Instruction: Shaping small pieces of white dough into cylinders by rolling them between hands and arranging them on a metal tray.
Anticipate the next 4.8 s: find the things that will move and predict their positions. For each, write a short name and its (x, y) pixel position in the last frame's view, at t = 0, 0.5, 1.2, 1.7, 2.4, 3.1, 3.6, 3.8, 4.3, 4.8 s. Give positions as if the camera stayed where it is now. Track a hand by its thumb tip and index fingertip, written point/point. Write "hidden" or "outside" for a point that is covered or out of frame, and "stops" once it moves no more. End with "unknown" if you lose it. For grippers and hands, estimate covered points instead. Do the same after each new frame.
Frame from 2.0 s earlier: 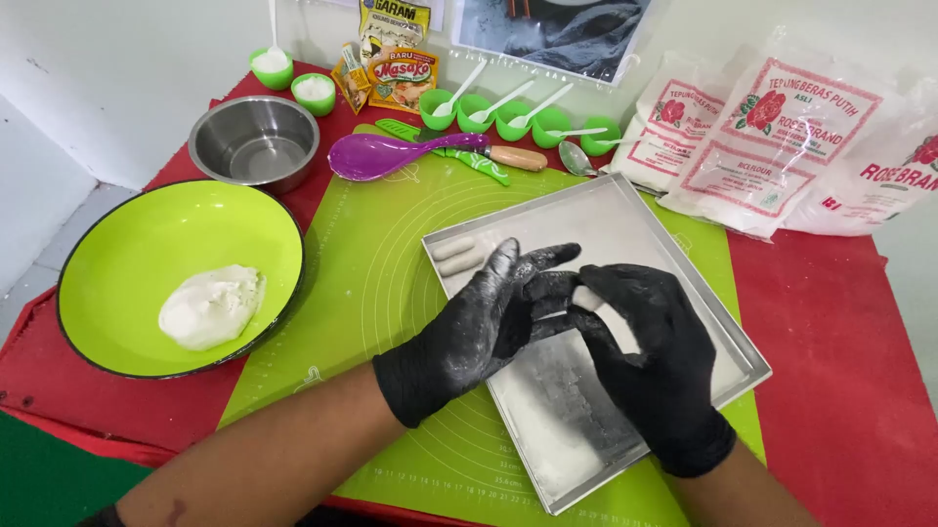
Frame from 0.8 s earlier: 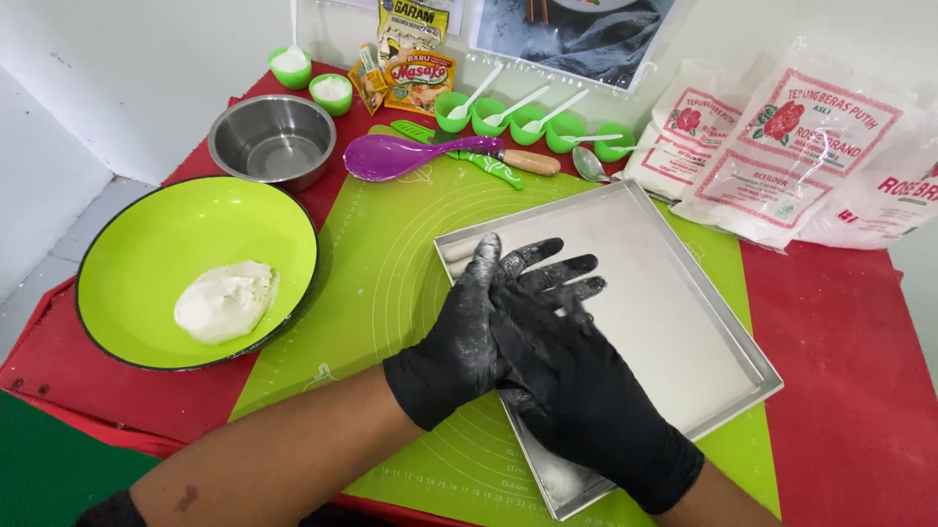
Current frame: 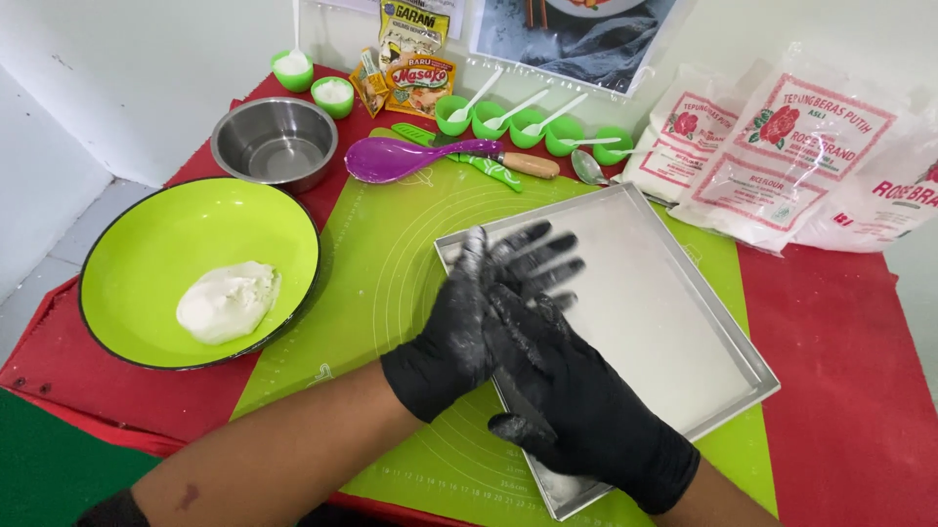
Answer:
left hand: (476, 227)/(550, 225) (489, 227)/(536, 214) (512, 245)/(564, 245) (495, 229)/(567, 233) (473, 218)/(551, 213) (501, 239)/(572, 244) (499, 240)/(579, 255) (459, 219)/(534, 206) (463, 217)/(544, 212) (483, 222)/(563, 222)
right hand: (486, 423)/(485, 327) (515, 384)/(510, 305) (521, 364)/(507, 312) (494, 401)/(487, 333) (492, 413)/(486, 340) (493, 406)/(495, 323) (500, 394)/(508, 302) (511, 391)/(498, 327) (490, 428)/(480, 340) (490, 421)/(487, 340)

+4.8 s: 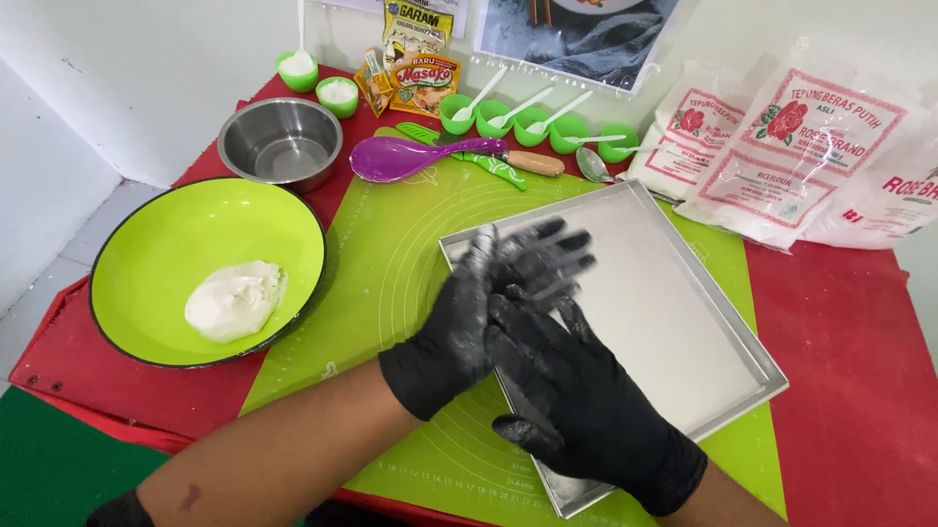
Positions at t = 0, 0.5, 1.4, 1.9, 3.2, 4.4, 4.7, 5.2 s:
small white dough cylinder: hidden hidden (514, 298) (512, 296) hidden (574, 309) (575, 306) (578, 301)
left hand: (485, 222)/(564, 222) (487, 223)/(572, 230) (470, 225)/(540, 213) (471, 225)/(542, 214) (467, 212)/(538, 192) (522, 243)/(548, 194) (556, 297)/(576, 257) (554, 313)/(560, 289)
right hand: (493, 421)/(489, 339) (495, 419)/(492, 335) (523, 368)/(516, 303) (516, 375)/(512, 299) (588, 316)/(590, 289) (600, 331)/(569, 286) (601, 359)/(576, 333) (582, 344)/(566, 309)

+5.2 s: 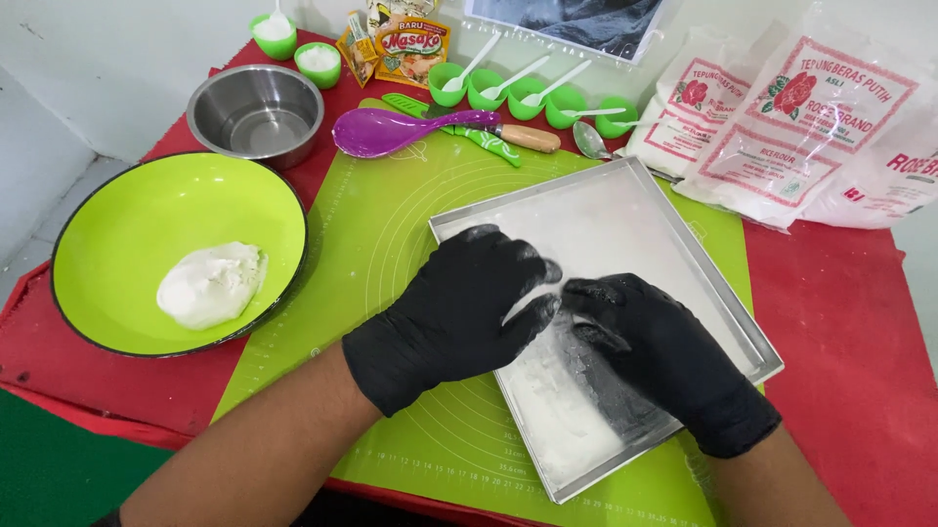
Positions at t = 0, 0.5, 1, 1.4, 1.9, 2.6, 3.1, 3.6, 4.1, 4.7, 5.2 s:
small white dough cylinder: (576, 287) (579, 282) (577, 290) (576, 297) (574, 305) (572, 312) (571, 316) (585, 306) (599, 296) (585, 334) (572, 320)
left hand: (553, 303)/(560, 277) (532, 341)/(531, 290) (528, 351)/(533, 290) (526, 351)/(533, 289) (524, 358)/(522, 306) (524, 357)/(522, 307) (524, 358)/(519, 307) (530, 351)/(535, 283) (521, 360)/(534, 292) (528, 353)/(534, 288) (580, 330)/(584, 303)
right hand: (580, 331)/(564, 296) (569, 294)/(566, 267) (560, 304)/(545, 282) (564, 313)/(551, 297) (585, 322)/(566, 295) (582, 358)/(567, 338) (573, 338)/(559, 297) (554, 334)/(542, 313) (622, 319)/(598, 289) (587, 354)/(575, 322) (576, 355)/(588, 299)

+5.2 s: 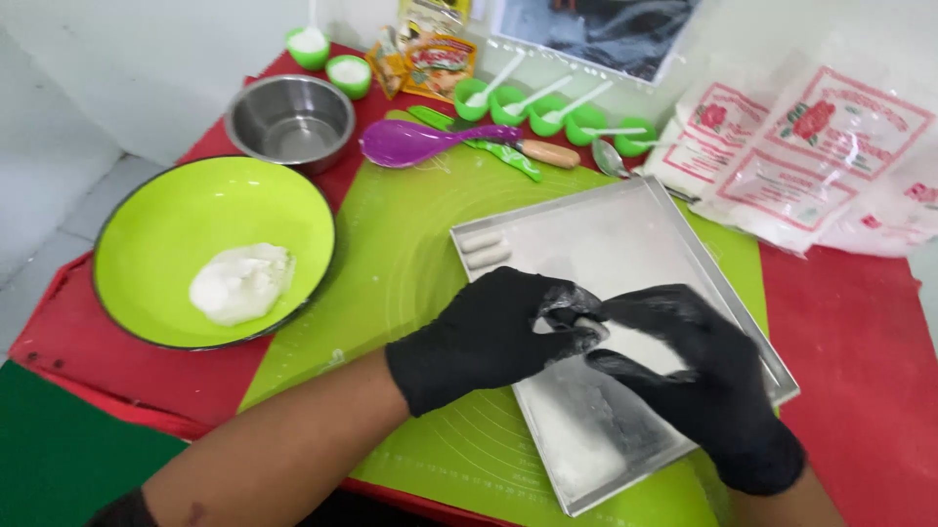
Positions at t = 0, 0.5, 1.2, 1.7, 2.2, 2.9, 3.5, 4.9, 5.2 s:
small white dough cylinder: (591, 328) (556, 231) outside outside (175, 20) (249, 45) (252, 51) (253, 38) (252, 38)
left hand: (599, 337)/(602, 312) (538, 223)/(567, 216) outside (2, 11)/outside (152, 38)/(169, 5) (225, 54)/(242, 41) (225, 58)/(247, 41) (232, 56)/(245, 27) (229, 53)/(249, 23)
right hand: (593, 363)/(608, 308) (676, 200)/(637, 202) (336, 106)/(308, 124) (317, 90)/(275, 102) (563, 227)/(545, 252) (558, 433)/(539, 355) (640, 459)/(651, 370) (589, 408)/(607, 319) (583, 464)/(616, 376)

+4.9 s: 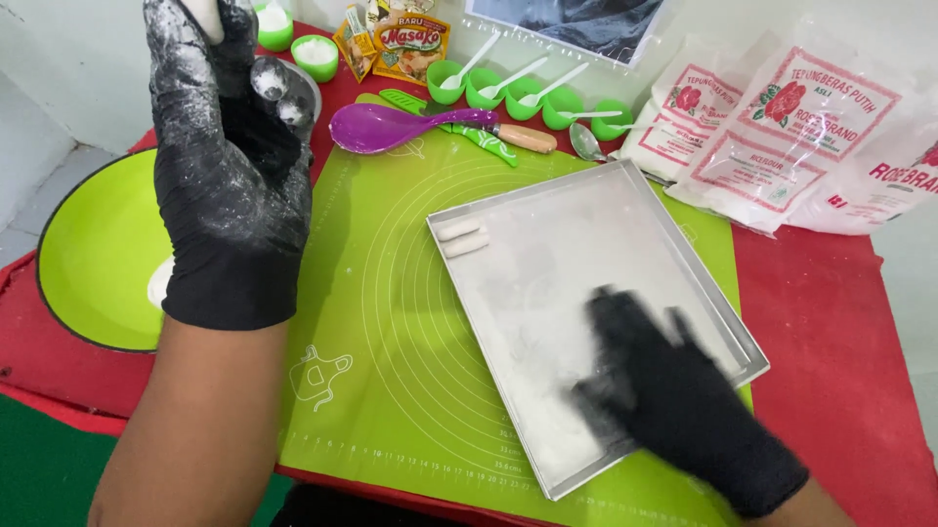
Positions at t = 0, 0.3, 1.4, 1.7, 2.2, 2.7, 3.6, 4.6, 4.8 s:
small white dough cylinder: (202, 18) (202, 18) (208, 15) (214, 23) (216, 20) (220, 27) (218, 24) (558, 260) (561, 272)
left hand: (179, 37)/(193, 6) (175, 34)/(197, 2) (183, 35)/(213, 3) (194, 42)/(191, 4) (188, 38)/(206, 4) (189, 38)/(214, 12) (186, 41)/(227, 11) (561, 279)/(564, 256) (566, 283)/(563, 266)
right hand: (574, 396)/(589, 307) (569, 452)/(599, 363) (529, 345)/(536, 267) (523, 446)/(527, 344) (566, 390)/(572, 307) (518, 501)/(500, 385) (528, 433)/(515, 336) (611, 323)/(628, 292) (624, 295)/(624, 288)

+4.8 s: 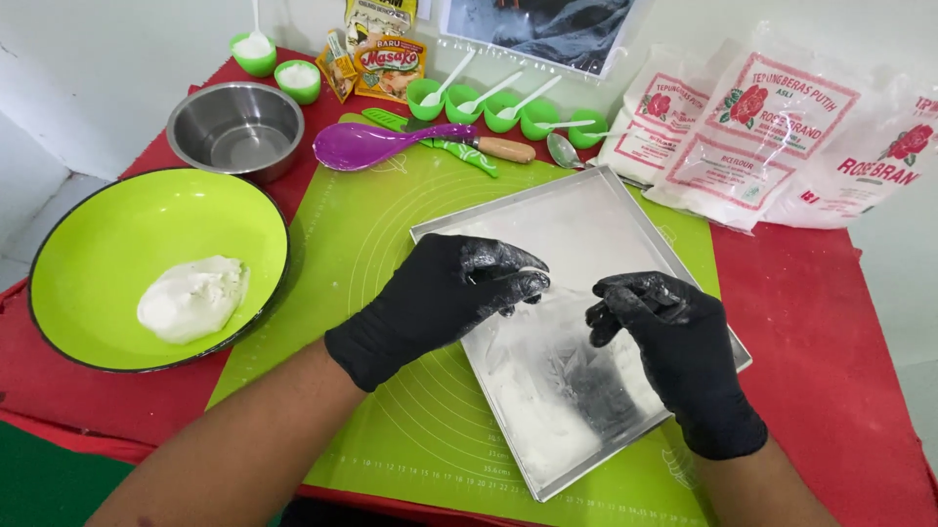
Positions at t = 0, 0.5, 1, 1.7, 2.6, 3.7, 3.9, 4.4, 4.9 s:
small white dough cylinder: (535, 274) (564, 306) (576, 312) hidden (550, 328) (552, 320) (549, 323) (557, 328) (564, 334)
left hand: (540, 284)/(538, 267) (556, 308)/(555, 325) (550, 304)/(547, 317) (517, 273)/(519, 255) (510, 265)/(516, 244) (489, 431)/(491, 350) (488, 429)/(491, 350) (482, 422)/(477, 338) (483, 420)/(478, 338)
right hand: (599, 294)/(598, 286) (582, 298)/(586, 282) (558, 321)/(577, 292) (560, 316)/(563, 291) (591, 407)/(550, 349) (614, 412)/(585, 352) (569, 421)/(545, 338) (518, 334)/(500, 264) (603, 452)/(587, 352)

